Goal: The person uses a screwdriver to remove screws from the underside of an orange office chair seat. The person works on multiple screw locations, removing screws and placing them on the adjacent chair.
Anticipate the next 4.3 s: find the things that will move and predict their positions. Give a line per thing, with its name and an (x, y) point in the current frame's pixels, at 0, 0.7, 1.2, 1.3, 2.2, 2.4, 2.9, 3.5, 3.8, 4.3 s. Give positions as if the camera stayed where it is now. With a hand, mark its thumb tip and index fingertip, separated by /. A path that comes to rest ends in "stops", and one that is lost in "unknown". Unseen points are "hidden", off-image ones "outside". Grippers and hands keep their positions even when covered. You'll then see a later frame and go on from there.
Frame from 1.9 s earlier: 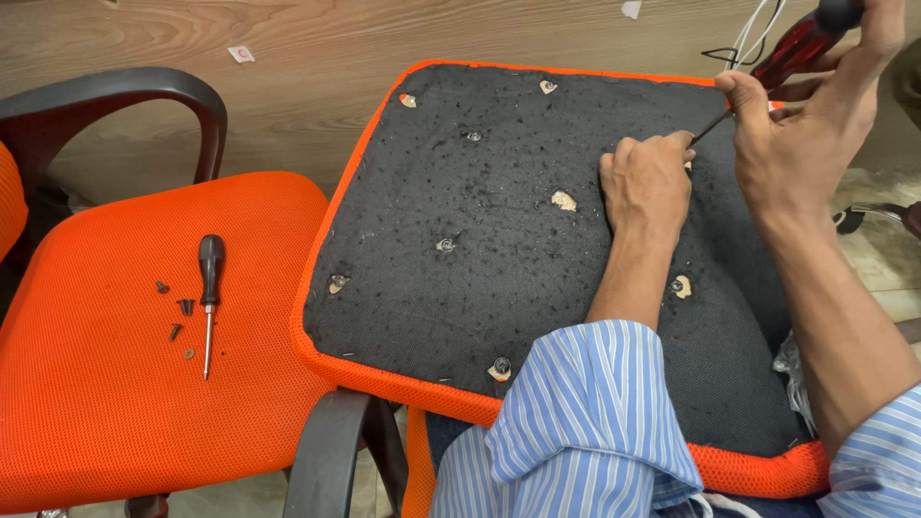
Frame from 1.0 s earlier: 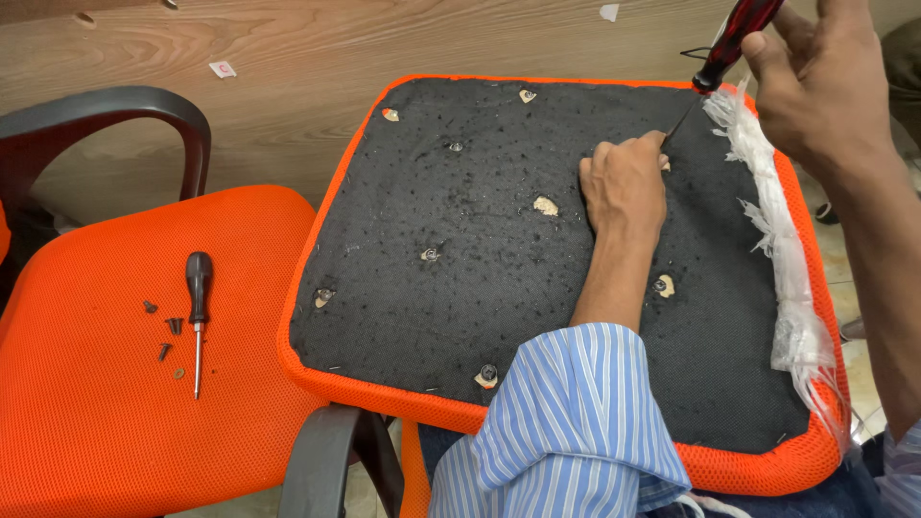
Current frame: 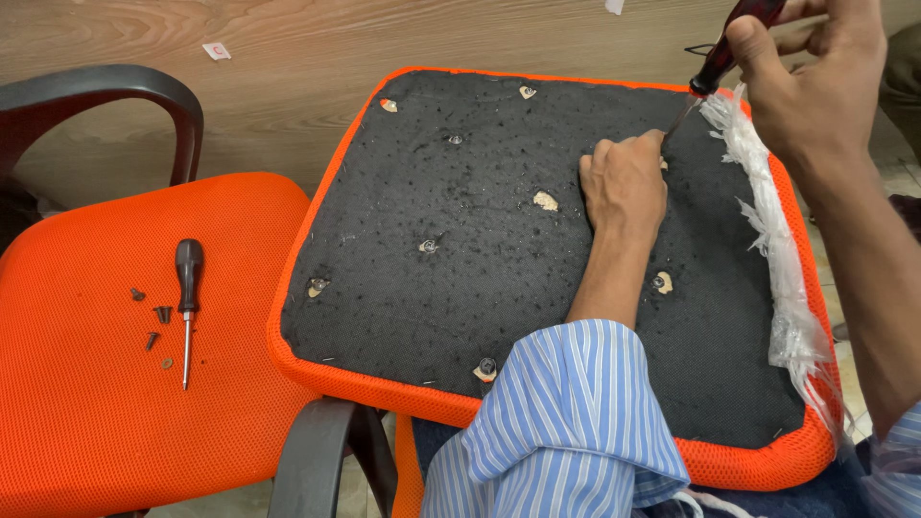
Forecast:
red and black screwdriver: (722, 56) (720, 56) (728, 51) (731, 53) (734, 52) (736, 58) (738, 61) (727, 58) (719, 57) (704, 63)
right hand: (751, 37)/(779, 11) (747, 42)/(783, 7) (722, 41)/outside (728, 41)/outside (761, 34)/outside (730, 46)/outside (738, 38)/outside (722, 55)/outside (734, 58)/outside (708, 53)/outside

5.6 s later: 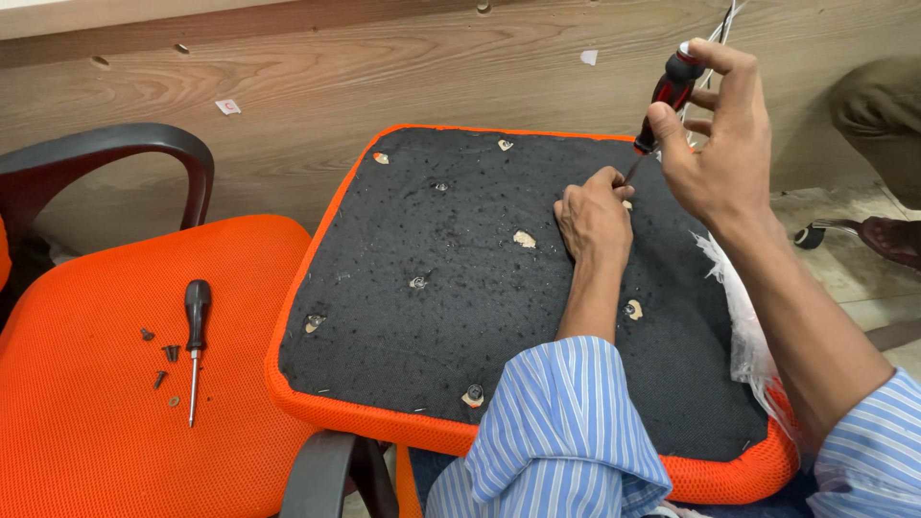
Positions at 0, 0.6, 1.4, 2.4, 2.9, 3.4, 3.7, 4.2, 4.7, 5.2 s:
red and black screwdriver: (661, 112) (665, 114) (660, 109) (659, 117) (668, 111) (681, 108) (671, 111) (700, 119) (678, 112) (678, 113)
left hand: (617, 191)/(623, 189) (628, 187)/(624, 186) (633, 196)/(621, 178) (627, 186)/(627, 187) (629, 183)/(632, 183) (638, 187)/(638, 185) (641, 194)/(639, 189) (640, 186)/(634, 193) (618, 202)/(624, 183) (628, 190)/(625, 186)
right hand: (657, 109)/(703, 59) (661, 99)/(703, 57) (685, 99)/(697, 39) (671, 97)/(696, 56) (669, 91)/(701, 45) (679, 104)/(724, 43) (661, 113)/(697, 42) (722, 103)/(754, 54) (708, 93)/(725, 47) (696, 90)/(736, 55)

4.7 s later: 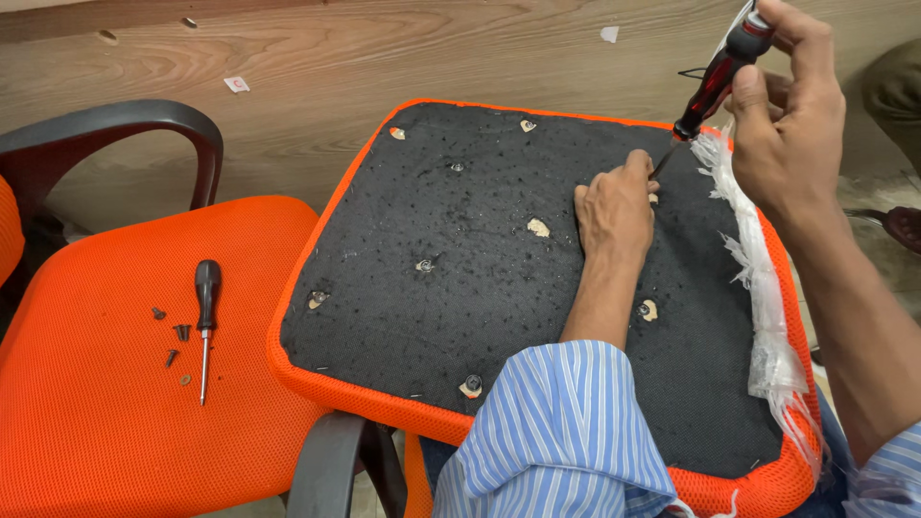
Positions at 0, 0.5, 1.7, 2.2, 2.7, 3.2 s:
left hand: (638, 191)/(645, 171) (649, 179)/(646, 175) (648, 184)/(648, 182) (650, 191)/(651, 175) (645, 192)/(646, 177) (660, 190)/(650, 172)
right hand: (742, 74)/(764, 22) (728, 71)/(775, 31) (732, 91)/(757, 28) (730, 78)/(759, 29) (725, 78)/(777, 39) (710, 102)/(770, 46)

